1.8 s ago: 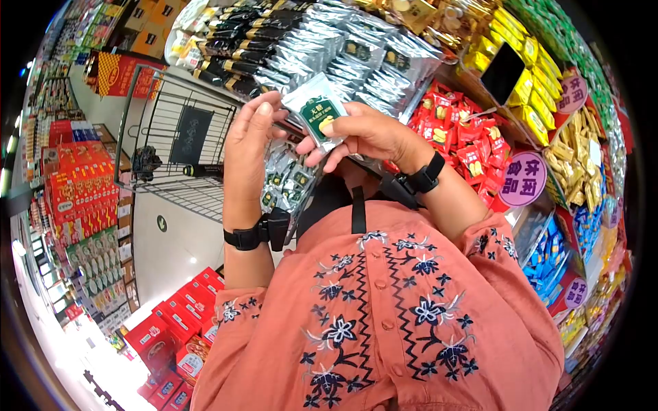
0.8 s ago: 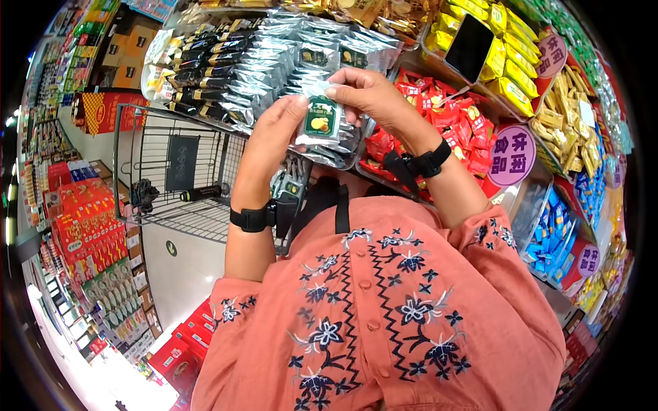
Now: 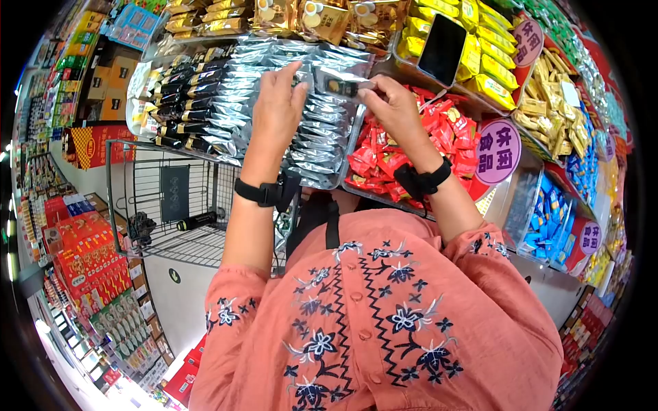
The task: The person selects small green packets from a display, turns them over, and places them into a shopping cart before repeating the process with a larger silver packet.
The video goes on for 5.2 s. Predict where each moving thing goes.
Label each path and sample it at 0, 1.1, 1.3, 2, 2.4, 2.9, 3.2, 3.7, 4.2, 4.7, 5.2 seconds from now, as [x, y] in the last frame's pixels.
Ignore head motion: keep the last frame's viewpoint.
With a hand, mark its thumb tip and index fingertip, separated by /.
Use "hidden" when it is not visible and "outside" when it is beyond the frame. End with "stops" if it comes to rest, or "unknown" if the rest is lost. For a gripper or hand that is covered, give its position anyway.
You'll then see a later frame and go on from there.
silver packet with green label: [339, 85] [328, 86] [328, 86] [309, 83] [303, 83] [287, 82] stops
silver packet with green label: hidden hidden hidden hidden hidden hidden hidden hidden hidden [255, 193] [230, 206]
left hand: [306, 86]/[299, 66] [304, 87]/[299, 65] [306, 88]/[302, 65] [302, 91]/[286, 78] [303, 92]/[286, 79] [225, 169]/[222, 160] [231, 206]/[232, 205] [267, 199]/[256, 191] [269, 200]/[264, 196] [265, 199]/[263, 200] [223, 216]/[230, 200]
right hand: [362, 94]/[363, 95] [345, 89]/[354, 87] [346, 90]/[355, 87] [326, 97]/[322, 79] [325, 97]/[321, 82] [276, 149]/[269, 145] [247, 213]/[244, 208] [260, 221]/[261, 216] [266, 215]/[268, 211] [273, 216]/[273, 211] [234, 194]/[234, 184]

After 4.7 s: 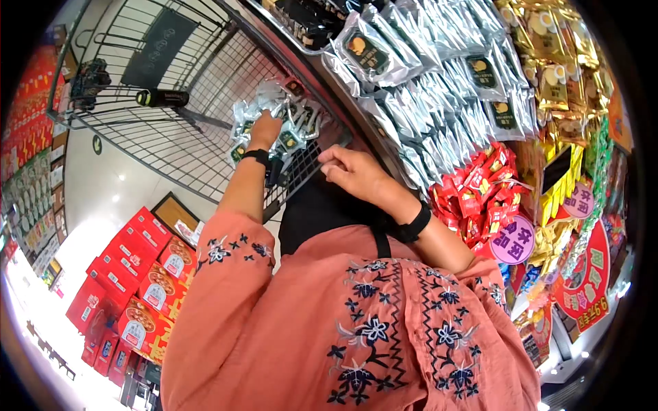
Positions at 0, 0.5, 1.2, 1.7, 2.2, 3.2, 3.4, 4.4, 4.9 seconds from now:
silver packet with green label: [268, 104] [301, 135] [411, 146] [468, 106] [487, 88] [479, 78] [480, 79] [475, 69] [475, 69]
left hand: [278, 119]/[269, 116] [290, 151]/[302, 126] [431, 162]/[418, 144] [482, 124]/[476, 117] [496, 113]/[484, 72] [491, 109]/[475, 65] [493, 110]/[475, 67] [476, 121]/[477, 86] [258, 104]/[259, 99]
right hand: [324, 171]/[322, 161] [364, 147]/[351, 120] [468, 146]/[446, 132] [504, 153]/[492, 143] [515, 114]/[513, 112] [509, 107]/[512, 105] [509, 107]/[512, 107] [504, 135]/[499, 126] [386, 176]/[381, 167]

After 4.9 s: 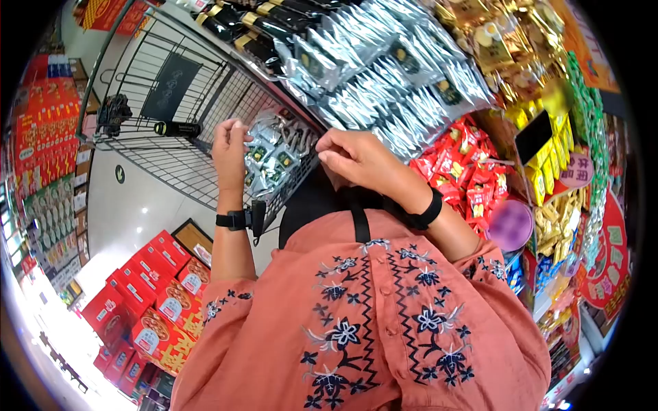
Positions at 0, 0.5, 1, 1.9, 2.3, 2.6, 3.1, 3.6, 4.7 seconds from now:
left hand: [238, 123]/[241, 119] [246, 90]/[247, 84] [293, 69]/[291, 49] [303, 74]/[294, 50] [302, 69]/[294, 51] [301, 68]/[293, 52] [305, 72]/[297, 48] [297, 78]/[270, 50] [256, 141]/[246, 135]
right hand: [325, 158]/[324, 153] [306, 151]/[306, 147] [305, 148]/[306, 145] [318, 107]/[315, 92] [312, 92]/[320, 85] [312, 88]/[320, 88] [319, 92]/[328, 93] [344, 105]/[348, 105] [290, 183]/[287, 169]

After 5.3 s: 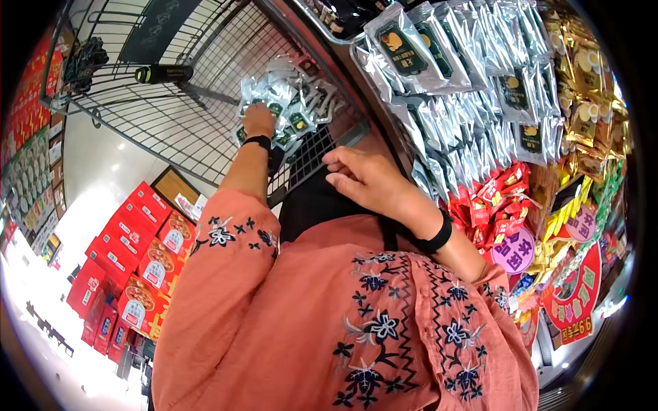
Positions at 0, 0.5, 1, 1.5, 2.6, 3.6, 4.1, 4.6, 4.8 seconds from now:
silver packet with green label: [257, 104] [265, 116] [443, 186] [484, 155] [507, 103] [509, 100] [506, 91] stops
left hand: [273, 117]/[260, 108] [263, 133]/[265, 124] [458, 223]/[460, 194] [495, 173]/[499, 148] [509, 156]/[527, 127] [512, 151]/[545, 130] [516, 163]/[543, 138] [262, 89]/[261, 88] [262, 107]/[260, 110]
right hand: [333, 179]/[329, 161] [369, 199]/[361, 181] [495, 233]/[488, 221] [518, 204]/[513, 201] [529, 136]/[528, 135] [528, 131]/[530, 131] [537, 148]/[535, 145] [432, 229]/[422, 196] [370, 214]/[366, 187]

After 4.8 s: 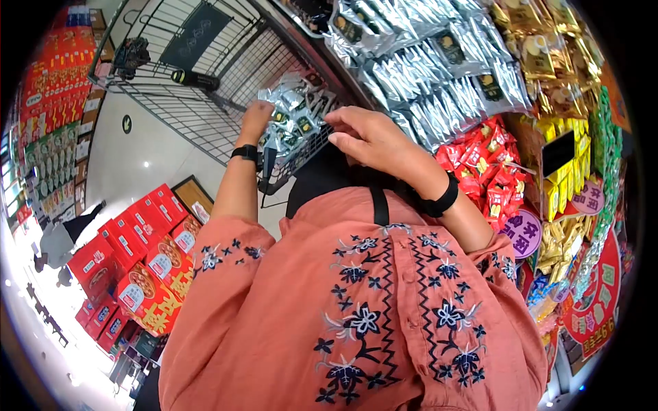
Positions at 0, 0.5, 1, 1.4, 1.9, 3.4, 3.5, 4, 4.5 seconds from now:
silver packet with green label: hidden hidden [306, 128] [296, 107] [317, 105] [462, 70] [459, 68] [455, 66] [452, 59]
left hand: [271, 104]/[270, 108] [308, 127]/[297, 116] [308, 126]/[299, 119] [281, 104]/[285, 101] [282, 98]/[295, 93] [455, 98]/[465, 79] [451, 97]/[459, 76] [450, 88]/[456, 67] [452, 88]/[457, 64]
right hand: [334, 139]/[332, 123] [326, 137]/[327, 122] [322, 138]/[323, 125] [314, 117]/[322, 94] [335, 111]/[334, 109] [487, 93]/[489, 93] [484, 88]/[486, 90] [473, 80]/[478, 80] [469, 75]/[473, 74]

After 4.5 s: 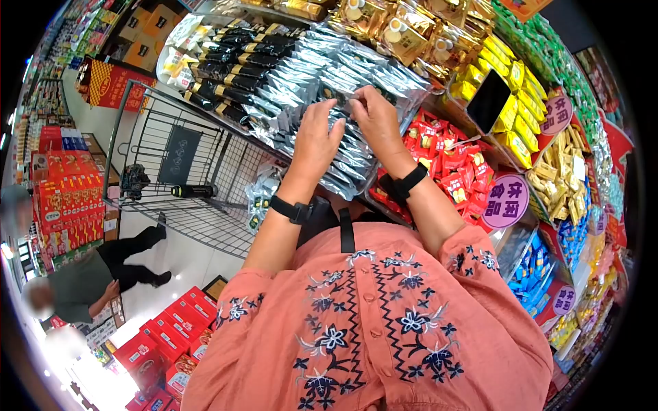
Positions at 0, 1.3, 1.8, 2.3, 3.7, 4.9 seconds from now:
silver packet with green label: hidden hidden hidden hidden [258, 221] [300, 150]
left hand: [341, 123]/[334, 103] [345, 123]/[336, 100] [346, 123]/[335, 89] [314, 145]/[303, 121] [272, 221]/[263, 219] [271, 146]/[281, 144]
right hand: [353, 102]/[357, 98] [353, 101]/[360, 95] [350, 102]/[347, 89] [335, 118]/[330, 112] [270, 206]/[271, 202] [321, 145]/[323, 146]

